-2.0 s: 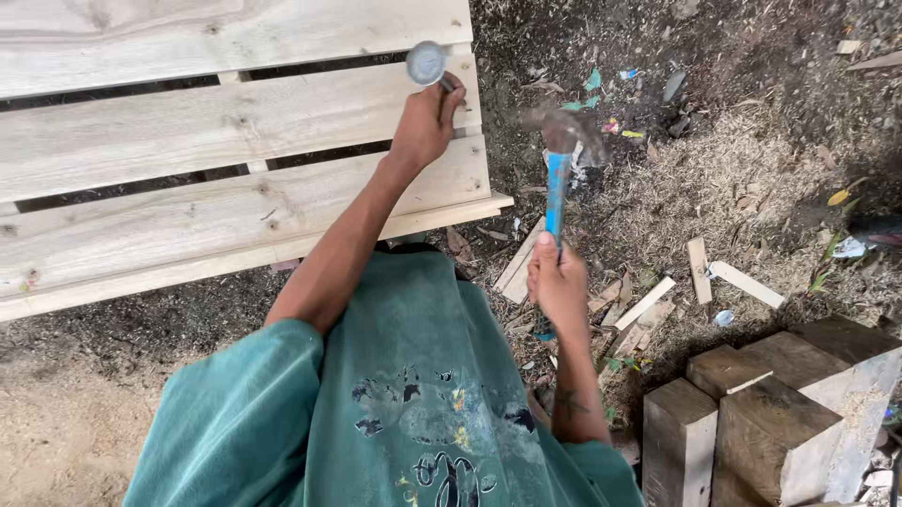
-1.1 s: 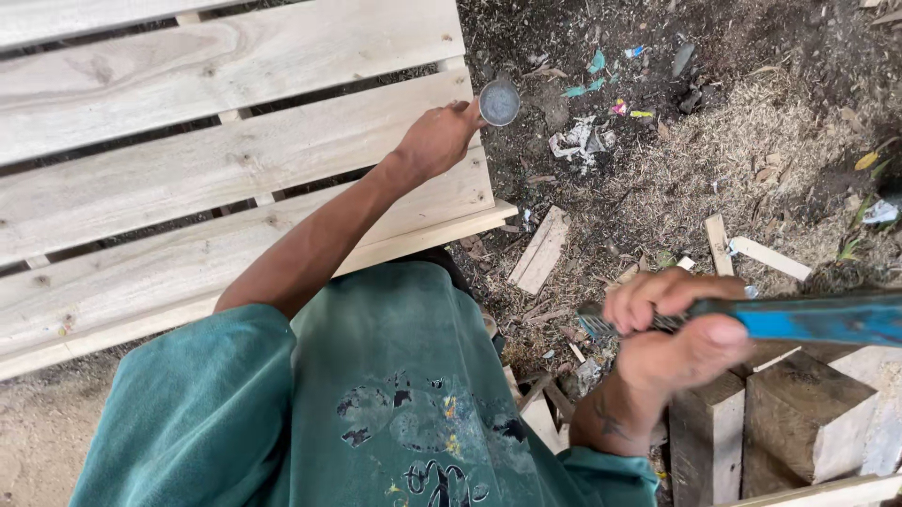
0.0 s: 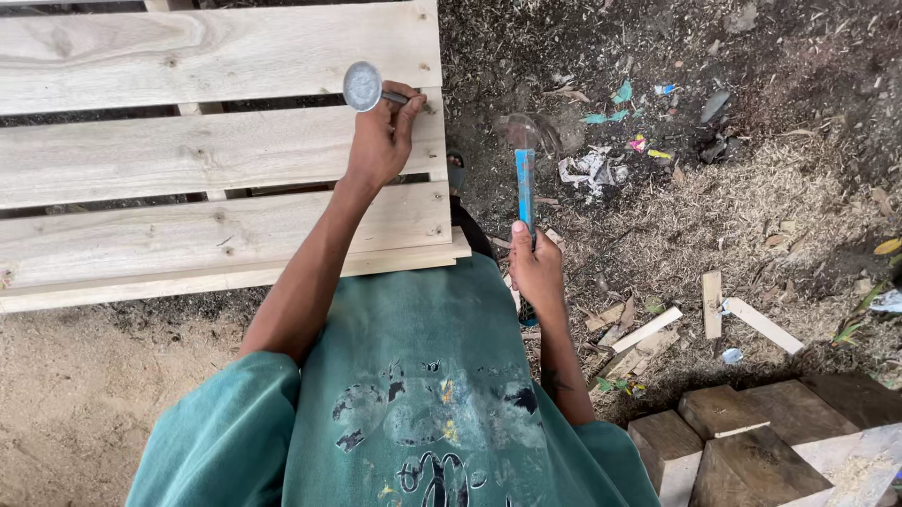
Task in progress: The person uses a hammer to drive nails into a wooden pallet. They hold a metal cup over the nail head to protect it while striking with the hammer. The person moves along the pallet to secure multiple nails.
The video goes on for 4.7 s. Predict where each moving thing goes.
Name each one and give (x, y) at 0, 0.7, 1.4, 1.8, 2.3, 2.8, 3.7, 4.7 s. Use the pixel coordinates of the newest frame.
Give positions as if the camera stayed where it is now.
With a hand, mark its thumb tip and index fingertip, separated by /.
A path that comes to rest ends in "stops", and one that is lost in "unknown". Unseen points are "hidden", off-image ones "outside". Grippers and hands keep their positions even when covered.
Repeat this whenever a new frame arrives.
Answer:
claw hammer with blue handle: (524, 187) (683, 222) (547, 196) (521, 196) (521, 237) (538, 174) (659, 91) (500, 102)
metal nail punch with round cup-like head: (365, 87) (445, 97) (396, 69) (401, 69) (451, 112) (330, 44) (433, 57) outside
left hand: (419, 100)/(415, 96) (432, 124)/(434, 116) (423, 101)/(419, 109) (428, 103)/(423, 114) (429, 133)/(435, 116) (384, 64)/(386, 62) (423, 84)/(423, 77) (413, 2)/(413, 14)
right hand: (518, 224)/(516, 251) (572, 292)/(568, 291) (521, 252)/(524, 274) (505, 247)/(512, 268) (491, 262)/(496, 272) (514, 225)/(514, 247) (574, 199)/(566, 214) (498, 153)/(509, 182)

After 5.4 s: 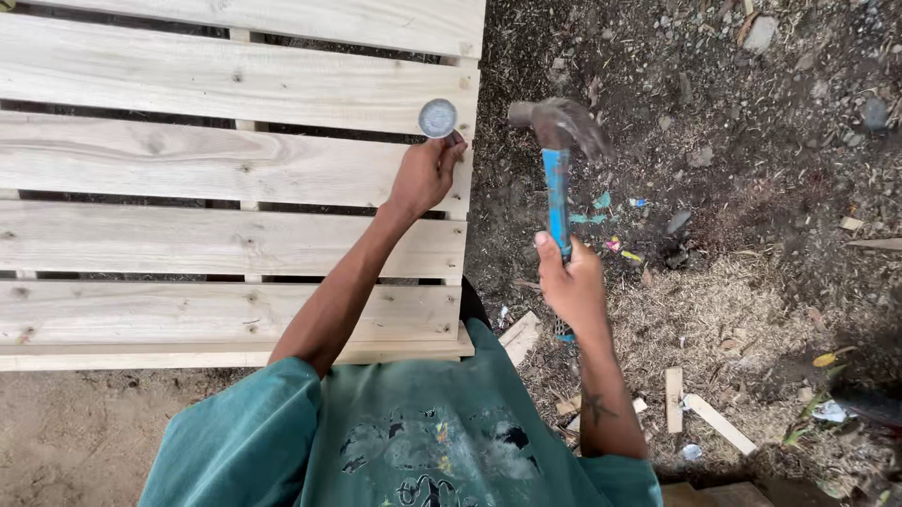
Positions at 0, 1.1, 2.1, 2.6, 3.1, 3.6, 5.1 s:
claw hammer with blue handle: (555, 190) (564, 171) (569, 150) (618, 50) (668, 22) (587, 106) (587, 20)
metal nail punch with round cup-like head: (438, 120) (513, 110) (437, 43) (466, 38) (497, 37) (427, 90) (441, 20)
left hand: (458, 146)/(456, 149) (472, 132)/(489, 107) (470, 63)/(468, 69) (476, 65)/(469, 79) (487, 63)/(484, 55) (463, 71)/(459, 72) (472, 22)/(470, 26)
right hand: (542, 245)/(544, 269) (561, 234)/(558, 256) (570, 193)/(578, 214) (620, 134)/(630, 152) (655, 104)/(657, 125) (593, 144)/(604, 166) (603, 67)/(614, 91)

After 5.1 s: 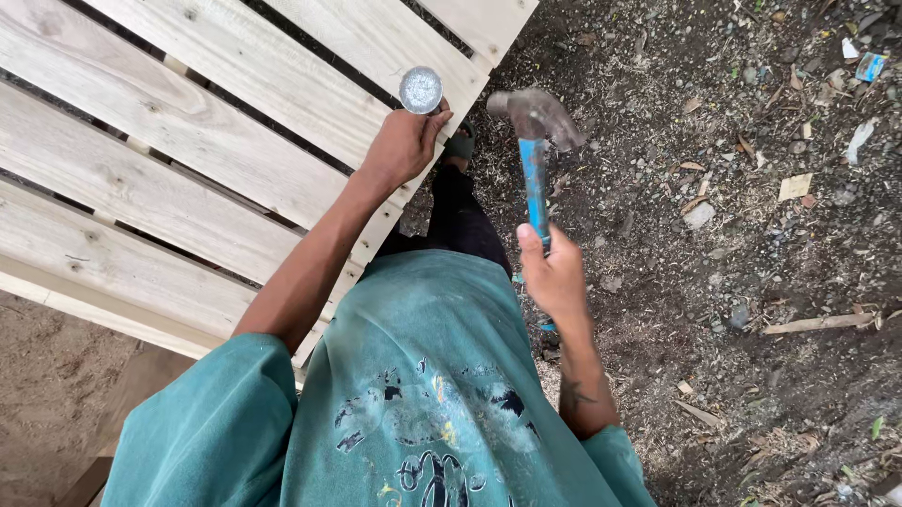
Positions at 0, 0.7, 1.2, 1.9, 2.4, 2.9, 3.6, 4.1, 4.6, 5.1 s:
claw hammer with blue handle: (534, 180) (568, 181) (551, 178) (628, 123) (629, 138) (589, 121) (588, 66) (598, 0) outside outside
metal nail punch with round cup-like head: (420, 92) (392, 57) (453, 32) (495, 48) outside outside (474, 10) (485, 6) outside (517, 24)
left hand: (446, 111)/(445, 112) (443, 84)/(442, 83) (478, 63)/(469, 75) (481, 77)/(483, 63) (471, 45)/(465, 40) (496, 20)/(489, 28) (498, 30)/(493, 39) (504, 28)/(491, 49) (497, 28)/(479, 50) (503, 52)/(496, 53)
right hand: (524, 227)/(526, 248) (545, 231)/(544, 253) (540, 215)/(541, 241) (606, 177)/(603, 205) (609, 181)/(606, 205) (583, 161)/(585, 186) (582, 120)/(586, 147) (617, 60)/(633, 87) (656, 78)/(661, 116) (753, 56)/(728, 95)

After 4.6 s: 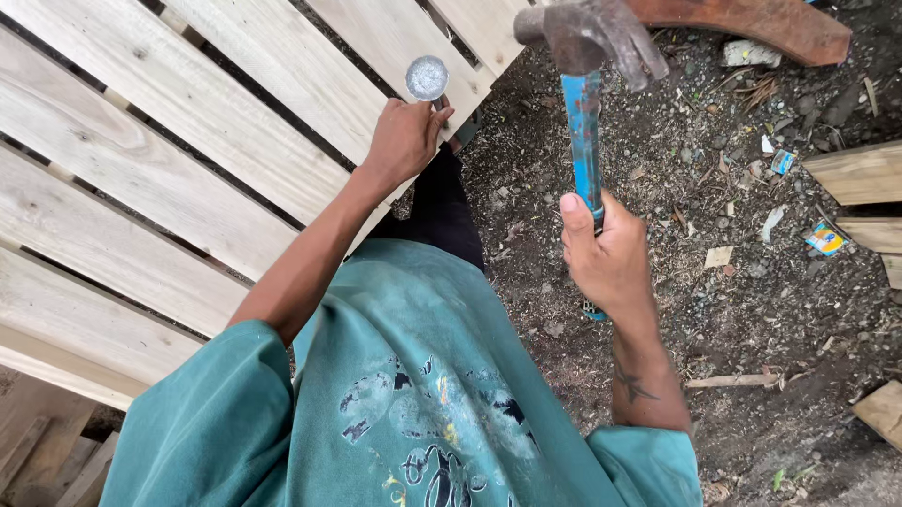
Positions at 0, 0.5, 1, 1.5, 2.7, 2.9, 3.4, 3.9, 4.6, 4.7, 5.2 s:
claw hammer with blue handle: (584, 134) (813, 208) (597, 168) (548, 170) (566, 158) (561, 159) outside (677, 185) (634, 96) (708, 80) (710, 118)
metal nail punch with round cup-like head: (427, 79) (467, 114) (423, 44) (447, 34) outside outside (538, 50) (499, 9) outside (553, 18) (568, 2)
left hand: (448, 115)/(431, 129) (452, 136)/(446, 135) (461, 76)/(452, 88) (478, 71)/(468, 80) (508, 34)/(491, 31) (504, 32)/(489, 27) (503, 71)/(515, 45) (523, 45)/(513, 51) (534, 32)/(532, 32) (534, 37)/(533, 35) (538, 18)/(546, 3)
right hand: (568, 203)/(573, 232) (623, 230)/(611, 245) (571, 214)/(564, 234) (539, 207)/(536, 230) (554, 189)/(552, 216) (549, 189)/(548, 217) (797, 214)/(739, 215) (633, 205)/(613, 223) (627, 142)/(618, 168) (691, 133)/(671, 158) (672, 151)/(653, 176)

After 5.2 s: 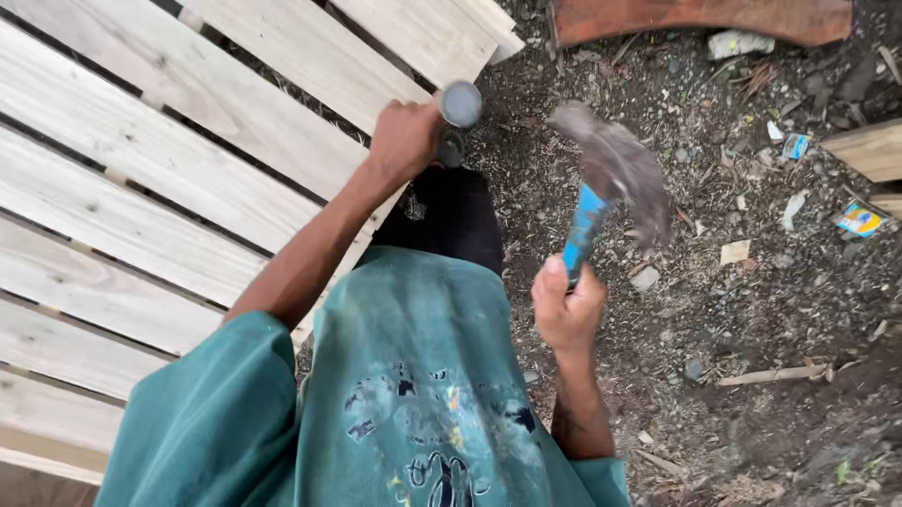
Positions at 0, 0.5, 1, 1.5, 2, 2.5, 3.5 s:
claw hammer with blue handle: (585, 223) (521, 209) (522, 207) (536, 180) (542, 126) (540, 138) (535, 132)
metal nail punch with round cup-like head: (459, 104) (387, 71) (415, 49) (445, 42) (472, 60) (494, 82) (457, 59)
left hand: (435, 123)/(439, 110) (431, 91)/(427, 93) (450, 73)/(443, 78) (458, 75)/(446, 73) (467, 84)/(455, 79) (467, 94)/(463, 87) (463, 86)/(448, 96)
right hand: (550, 261)/(544, 278) (510, 239)/(508, 264) (513, 236)/(509, 262) (523, 215)/(520, 238) (530, 176)/(536, 197) (531, 188)/(540, 209) (531, 179)/(538, 203)

